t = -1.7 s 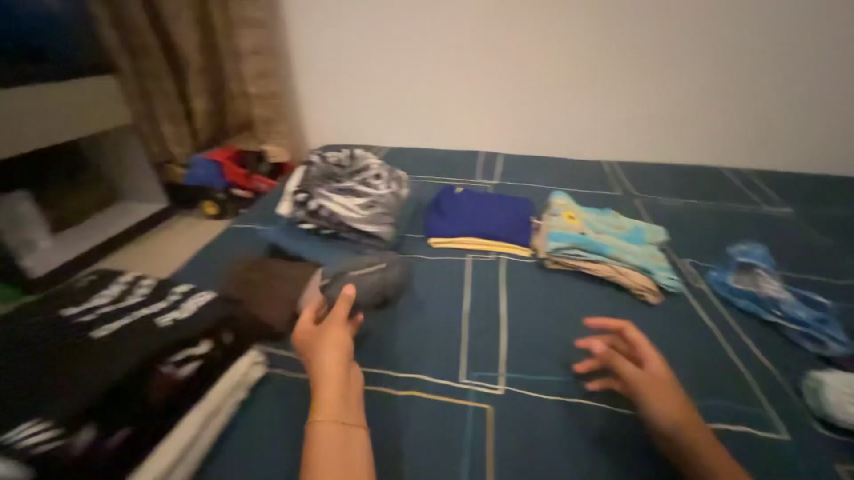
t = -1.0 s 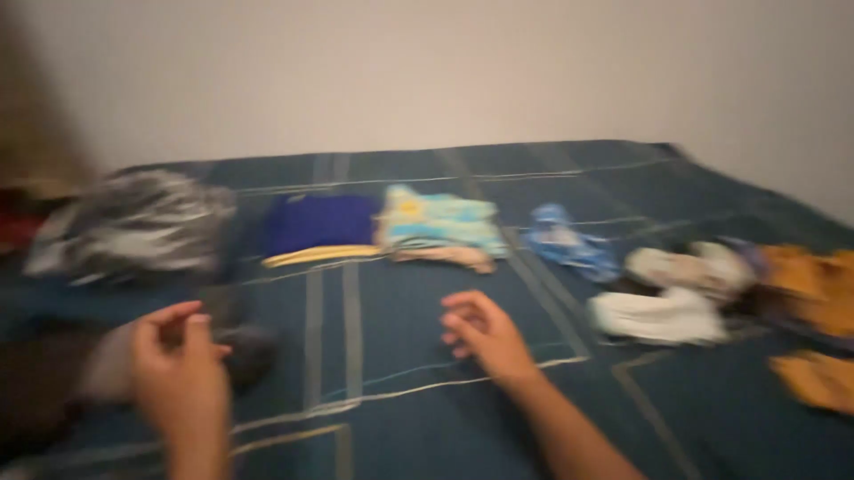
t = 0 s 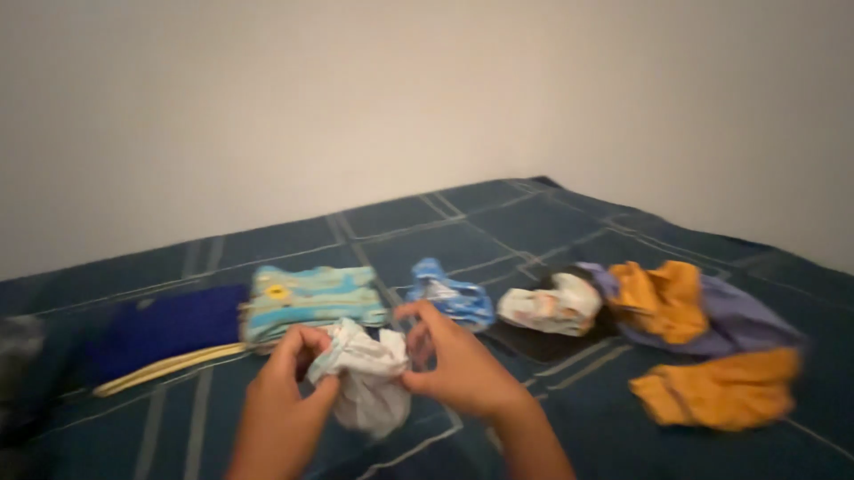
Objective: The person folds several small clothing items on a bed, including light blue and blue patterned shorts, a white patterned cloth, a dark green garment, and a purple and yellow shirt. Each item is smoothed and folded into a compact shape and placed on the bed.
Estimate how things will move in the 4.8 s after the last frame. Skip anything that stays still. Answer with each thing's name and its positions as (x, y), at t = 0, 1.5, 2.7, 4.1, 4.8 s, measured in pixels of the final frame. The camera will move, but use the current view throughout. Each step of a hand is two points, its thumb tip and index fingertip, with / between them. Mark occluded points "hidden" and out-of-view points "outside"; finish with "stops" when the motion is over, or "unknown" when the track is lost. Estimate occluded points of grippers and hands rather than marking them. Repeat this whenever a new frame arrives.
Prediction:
mint green patterned underwear: (366, 373) (288, 409) outside (260, 452) (283, 447)
left hand: (333, 378)/(332, 362) outside/(212, 448) (199, 437)/(166, 390) (227, 441)/(210, 452) (245, 436)/(237, 425)
right hand: (399, 383)/(394, 324) (385, 379)/(360, 347) (345, 375)/(354, 335) (300, 406)/(296, 400) (268, 435)/(261, 431)

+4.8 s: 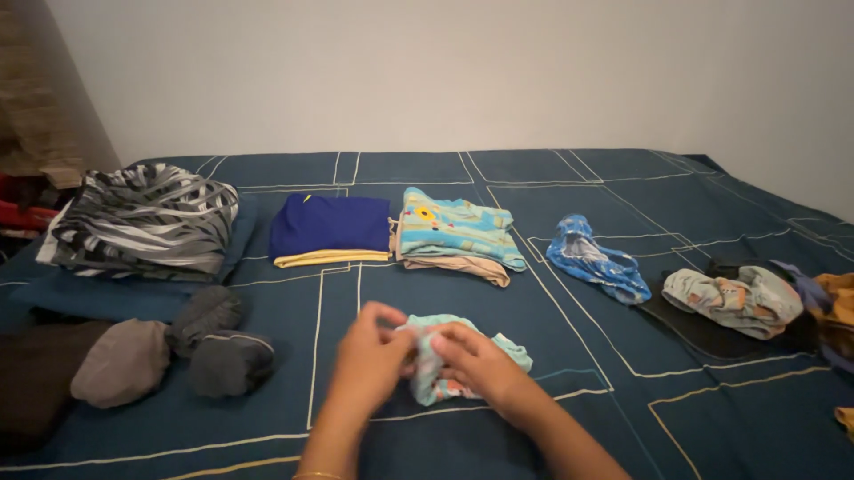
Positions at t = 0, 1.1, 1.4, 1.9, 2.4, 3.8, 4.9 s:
mint green patterned underwear: (451, 357) (436, 323) (443, 315) (457, 289) (481, 315) (446, 320) (542, 389)
left hand: (412, 337)/(404, 326) (456, 338)/(442, 313) (417, 320)/(440, 318) (465, 321)/(460, 301) (456, 337)/(463, 318) (413, 310)/(432, 297) (496, 428)/(463, 437)
right hand: (437, 343)/(423, 337) (467, 363)/(450, 352) (442, 373)/(450, 328) (475, 328)/(478, 295) (470, 324)/(473, 304) (436, 357)/(451, 306) (510, 313)/(528, 238)

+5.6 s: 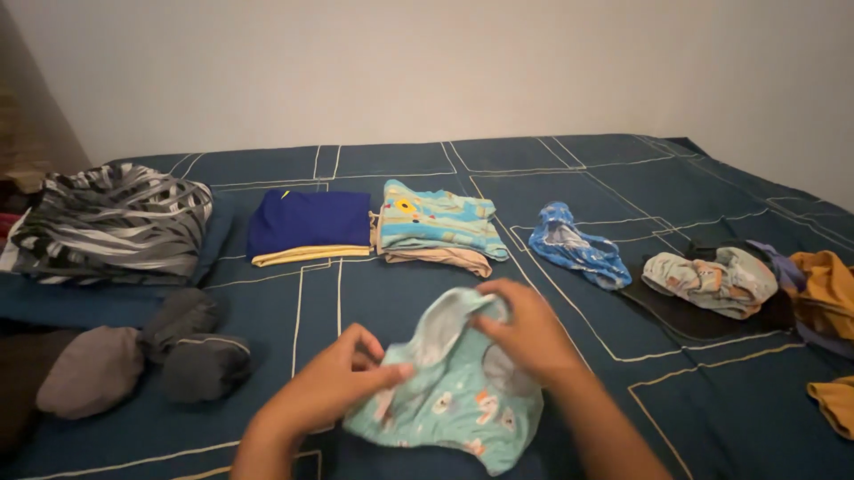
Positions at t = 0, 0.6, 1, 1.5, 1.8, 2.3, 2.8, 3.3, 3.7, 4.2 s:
mint green patterned underwear: (451, 387) (428, 410) (378, 419) (449, 455) (467, 457) (433, 356) (420, 339) (396, 343) (452, 304) (437, 305)
left hand: (409, 369)/(381, 363) (354, 366)/(353, 346) (346, 391)/(352, 358) (406, 381)/(408, 364) (461, 434)/(430, 381) (418, 349)/(391, 333) (406, 307)/(418, 303) (383, 322)/(399, 321) (437, 314)/(454, 292) (436, 305)/(407, 289)
right hand: (472, 322)/(474, 293) (410, 395)/(416, 397) outside (414, 399)/(415, 392) (460, 423)/(458, 377) (454, 335)/(468, 316) (448, 339)/(408, 314) (435, 366)/(398, 304) (441, 317)/(449, 284) (456, 304)/(510, 296)

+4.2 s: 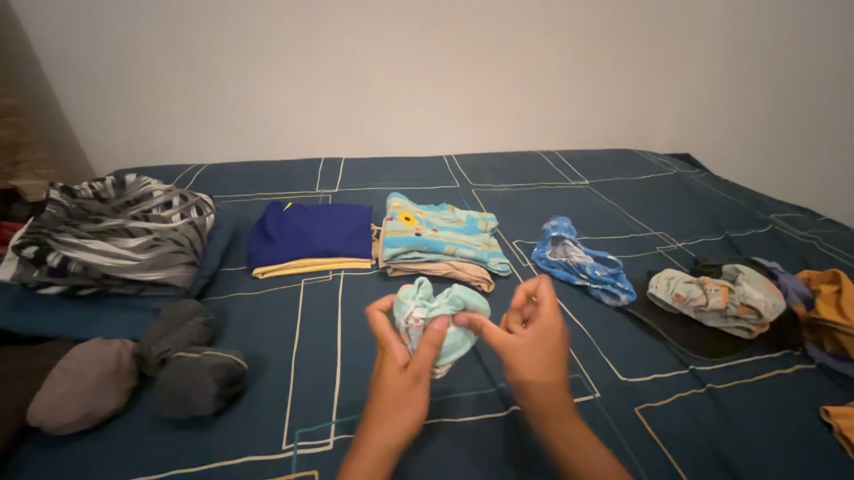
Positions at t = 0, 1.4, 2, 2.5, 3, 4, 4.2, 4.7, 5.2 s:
mint green patterned underwear: (439, 321) (457, 362) (436, 347) (189, 334) (112, 397) stops
blue patterned underwear: (582, 263) (582, 263) (582, 263) (582, 263) (582, 263) (595, 266) (526, 300) (412, 368) (419, 345)
left hand: (437, 321)/(408, 304) (421, 370)/(440, 339) (437, 319)/(422, 325) (189, 323)/(168, 329) (181, 317)/(187, 313) (603, 261)/(577, 252) (520, 248)/(511, 226) (429, 407)/(385, 378) (338, 352)/(335, 319)
right hand: (458, 319)/(513, 312) (468, 335)/(461, 332) (442, 336)/(453, 348) (462, 316)/(467, 298) (483, 328)/(481, 322) (575, 296)/(620, 262) (541, 283)/(540, 253) (473, 408)/(468, 382) (495, 318)/(499, 307)

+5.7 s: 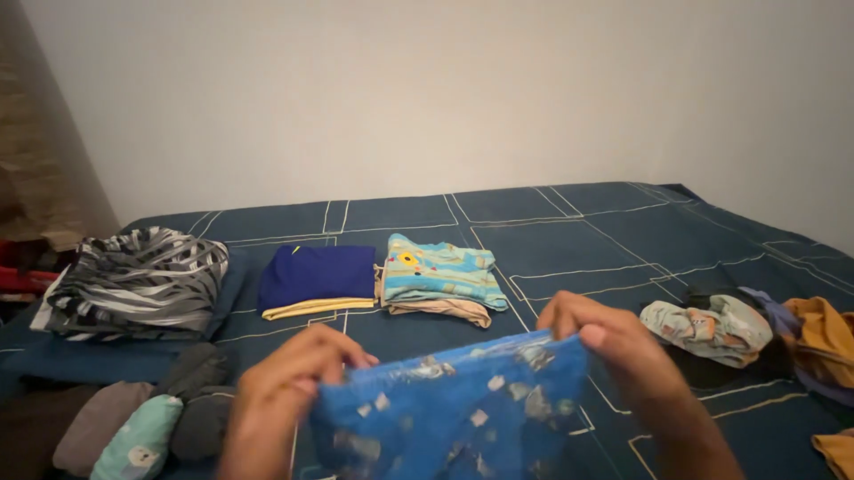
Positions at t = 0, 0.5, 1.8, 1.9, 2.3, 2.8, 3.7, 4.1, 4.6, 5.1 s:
blue patterned underwear: (451, 411) (451, 331) (457, 409) (468, 427) (446, 331) (396, 429) (449, 360) (426, 440) stops
left hand: (311, 371)/(330, 404) (395, 375)/(415, 345) (348, 373)/(373, 383) (352, 383)/(361, 392) (346, 361)/(350, 312) outside/(376, 468) (366, 339)/(349, 329) (356, 388)/(347, 404) outside (402, 471)/(374, 442)
right hand: (583, 327)/(578, 364) (519, 315)/(522, 282) (545, 355)/(513, 377) (566, 362)/(564, 388) (532, 345)/(527, 293) (454, 469)/(458, 428) (527, 342)/(539, 333) (496, 387)/(480, 391) (498, 413)/(492, 406) outside/(459, 476)

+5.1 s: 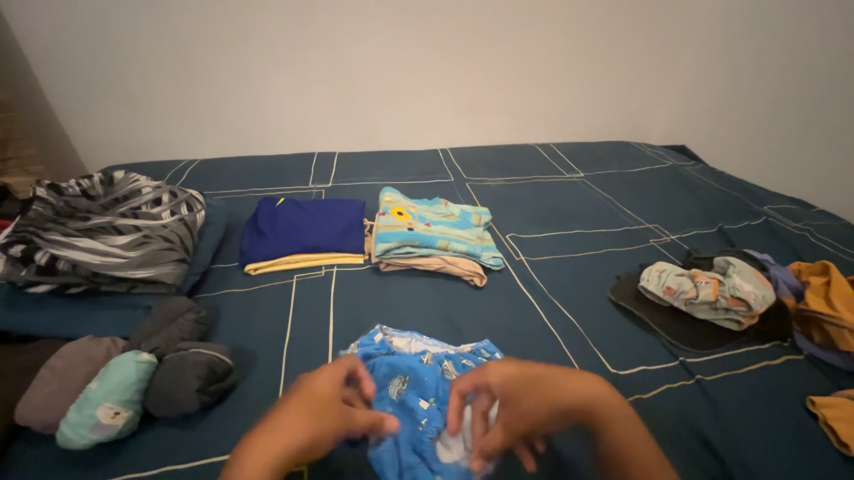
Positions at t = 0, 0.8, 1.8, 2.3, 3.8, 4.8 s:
blue patterned underwear: (424, 400) (464, 407) (504, 315) (508, 364) (418, 318) (437, 352)
left hand: (396, 429)/(367, 400) (372, 367)/(390, 338) (465, 420)/(429, 371) (526, 383)/(529, 379) (394, 311)/(368, 219) (369, 334)/(366, 272)
right hand: (479, 459)/(455, 435) (510, 340)/(504, 335) (567, 280)/(582, 235) (512, 304)/(502, 277) (468, 327)/(449, 325) (477, 328)/(488, 272)

